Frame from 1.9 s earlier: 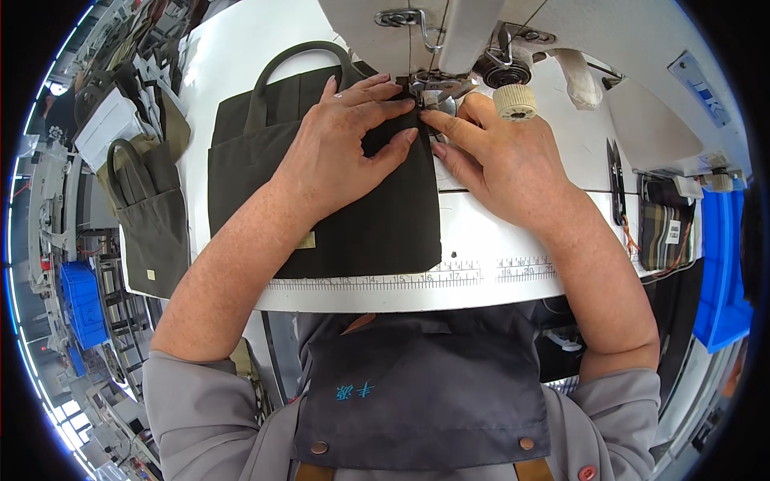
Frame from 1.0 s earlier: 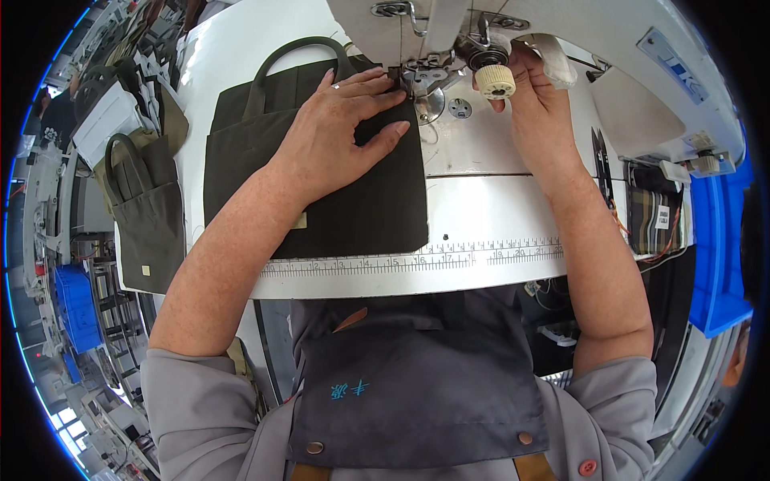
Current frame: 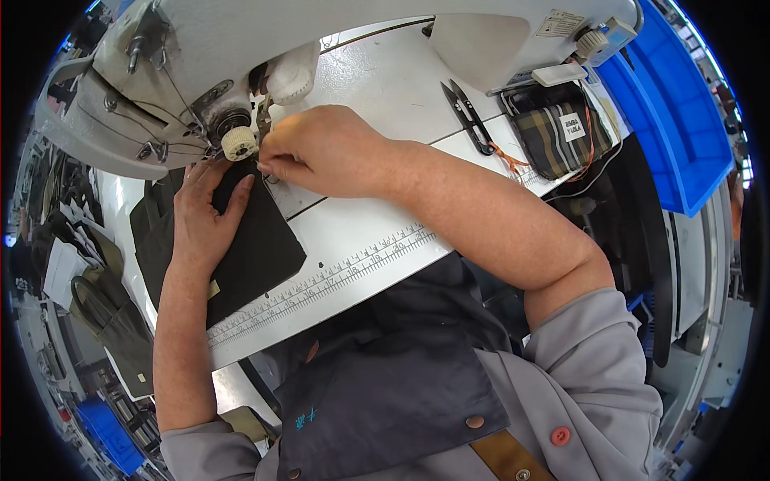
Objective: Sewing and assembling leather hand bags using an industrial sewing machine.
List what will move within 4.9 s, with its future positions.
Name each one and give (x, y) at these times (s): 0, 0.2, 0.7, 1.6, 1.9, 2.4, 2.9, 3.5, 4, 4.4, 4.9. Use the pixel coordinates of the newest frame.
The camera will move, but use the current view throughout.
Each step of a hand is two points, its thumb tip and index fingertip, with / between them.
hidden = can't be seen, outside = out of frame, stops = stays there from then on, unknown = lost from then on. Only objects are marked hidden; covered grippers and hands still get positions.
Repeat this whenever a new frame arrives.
dark olive handbag panel with handle: (217, 238) (211, 244) (205, 241) (203, 239) (201, 238) (202, 238) (204, 237) (204, 234) (198, 221) stops
left hand: (245, 180)/(232, 160) (240, 183)/(228, 160) (281, 285)/(268, 236) (207, 225)/(206, 236) (221, 227)/(232, 221) (287, 256)/(253, 173) (301, 261)/(260, 185) (295, 248)/(263, 186) (293, 248)/(256, 172) (241, 220)/(248, 197) (267, 241)/(277, 213)
right hand: (265, 167)/(269, 158) (272, 184)/(264, 171) (296, 203)/(284, 185) (291, 198)/(270, 185) (286, 204)/(273, 187) (287, 206)/(290, 187) (293, 203)/(291, 184) (293, 196)/(274, 173) (291, 193)/(271, 159) (290, 205)/(272, 179) (310, 223)/(304, 216)

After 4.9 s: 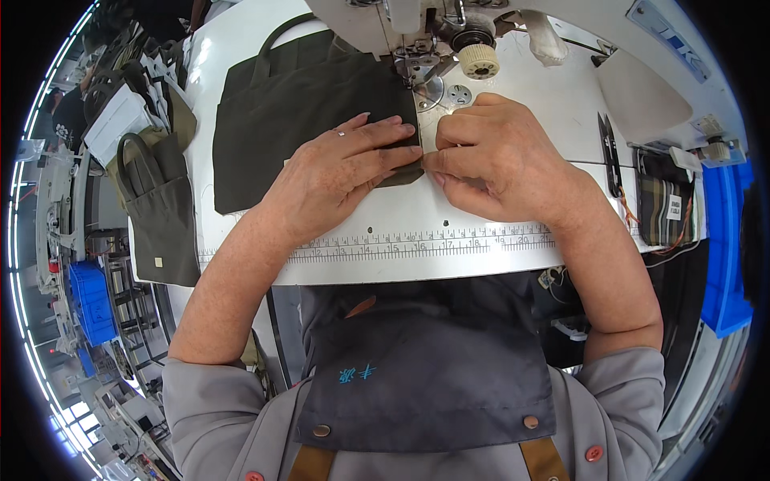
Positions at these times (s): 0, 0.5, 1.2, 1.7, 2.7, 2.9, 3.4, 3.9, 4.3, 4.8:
dark olive handbag panel with handle: (316, 118) (318, 119) (316, 116) (316, 117) (302, 82) (302, 77) (298, 76) (295, 118) (307, 191) (321, 197)
left hand: (384, 174)/(411, 151) (393, 185)/(401, 172) (381, 178)/(379, 166) (384, 178)/(402, 157) (353, 107)/(403, 98) (351, 94)/(400, 87) (356, 89)/(400, 81) (363, 125)/(402, 86) (386, 151)/(399, 97) (412, 142)/(407, 89)
right hand: (447, 177)/(444, 168) (453, 171)/(443, 155) (425, 164)/(428, 151) (425, 167)/(430, 156) (438, 124)/(427, 101) stops

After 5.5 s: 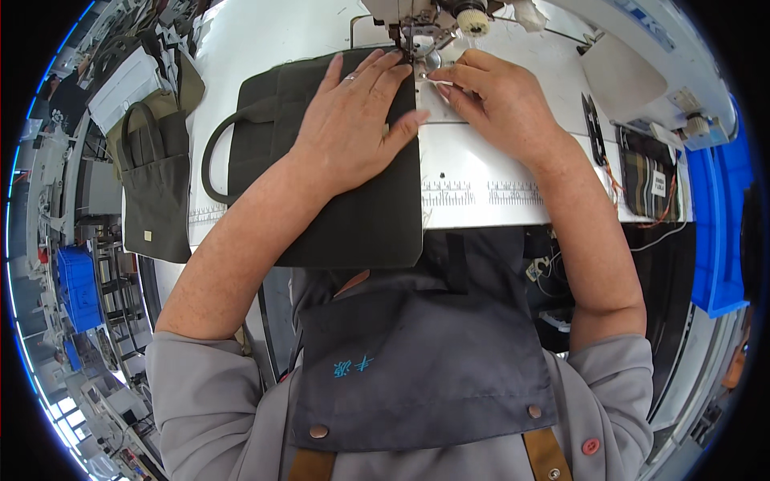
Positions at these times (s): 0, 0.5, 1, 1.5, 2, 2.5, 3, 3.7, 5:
dark olive handbag panel with handle: (327, 159) (334, 164) (337, 163) (335, 163) (337, 162) (328, 143) (328, 95) (320, 61) (313, 46)
left hand: (419, 127)/(406, 67) (379, 239)/(397, 188) (396, 257)/(418, 207) (390, 242)/(412, 200) (421, 228)/(421, 151) (406, 178)/(415, 113) (403, 104)/(402, 62) (391, 112)/(401, 88) (378, 76)/(402, 64)
right hand: (446, 91)/(442, 81) (413, 261)/(411, 244) (406, 255)/(415, 271) (433, 247)/(436, 225) (439, 254)/(438, 239) (440, 227)/(437, 215) (439, 151)/(441, 143) (426, 116)/(428, 106) (429, 94)/(426, 74)

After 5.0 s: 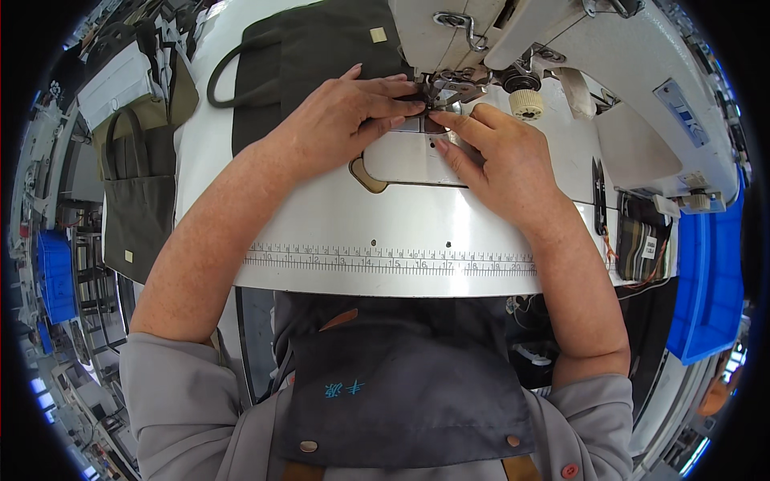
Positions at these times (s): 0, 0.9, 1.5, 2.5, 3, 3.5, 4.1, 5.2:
dark olive handbag panel with handle: (325, 70) (301, 110) (309, 195) (322, 124) (324, 83) (312, 132) (302, 187) (143, 366)
left hand: (390, 116)/(418, 105) (388, 132)/(416, 105) (425, 198)/(419, 132) (400, 153)/(418, 122) (406, 89)/(401, 79) (387, 169)/(405, 132) (285, 318)/(268, 292) (121, 381)/(124, 374)
right hand: (444, 145)/(443, 121) (447, 139)/(444, 122) (448, 135)/(440, 117) (453, 146)/(438, 129) (453, 139)/(442, 123) (454, 134)/(444, 121) (443, 141)/(430, 126) (481, 115)/(466, 102)

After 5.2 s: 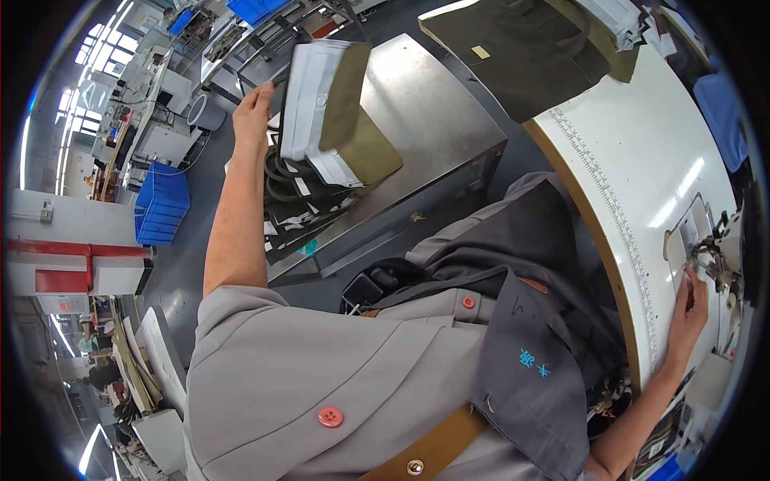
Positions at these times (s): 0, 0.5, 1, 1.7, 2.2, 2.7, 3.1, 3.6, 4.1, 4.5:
dark olive handbag panel with handle: (322, 102) (350, 149) (401, 164) stops
dark olive handbag panel with handle: (517, 58) (517, 58) (517, 58) (567, 113) (628, 204) (612, 211) stops
left hand: (272, 84)/(278, 86) (318, 146)/(308, 140) (560, 42)/(560, 15) (635, 83)/(618, 66) (669, 248)/(681, 231) (664, 255)/(667, 245) (659, 255)/(662, 243) (660, 252)/(664, 245) (664, 251)/(669, 245) (644, 270)/(668, 256)
right hand: (688, 284)/(688, 269) (688, 288)/(690, 273) (680, 287)/(683, 272) (675, 275)/(677, 266) (673, 271)/(676, 263) (675, 282)/(679, 272) (671, 283)/(675, 272) (670, 285)/(672, 275) (670, 287)/(671, 277) (667, 286)/(669, 270)

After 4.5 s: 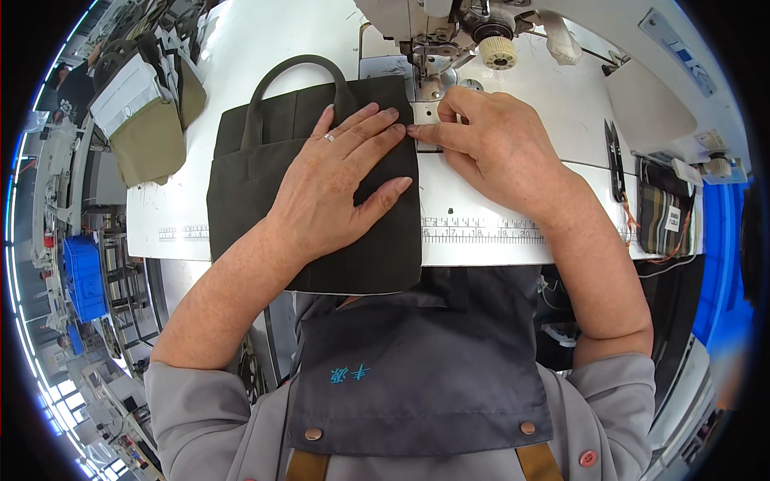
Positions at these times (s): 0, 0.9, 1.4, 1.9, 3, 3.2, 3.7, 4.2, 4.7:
dark olive handbag panel with handle: (314, 189) (330, 141) (327, 145) (327, 137) (321, 142) (323, 139) (317, 137) (330, 122) (322, 120)
left hand: (396, 182)/(399, 131) (417, 117)/(410, 75) (392, 111)/(395, 72) (393, 101)/(391, 65) (383, 112)/(392, 73) (388, 107)/(390, 69) (391, 100)/(383, 64) (403, 200)/(415, 113) (373, 162)/(389, 130)
right hand: (446, 143)/(423, 134) (448, 115)/(436, 93) (433, 88)/(441, 85) (481, 34)/(453, 45) (452, 50)/(444, 57) (443, 57)/(444, 63) (431, 90)/(437, 90) (447, 116)/(442, 99) (443, 129)/(435, 107)

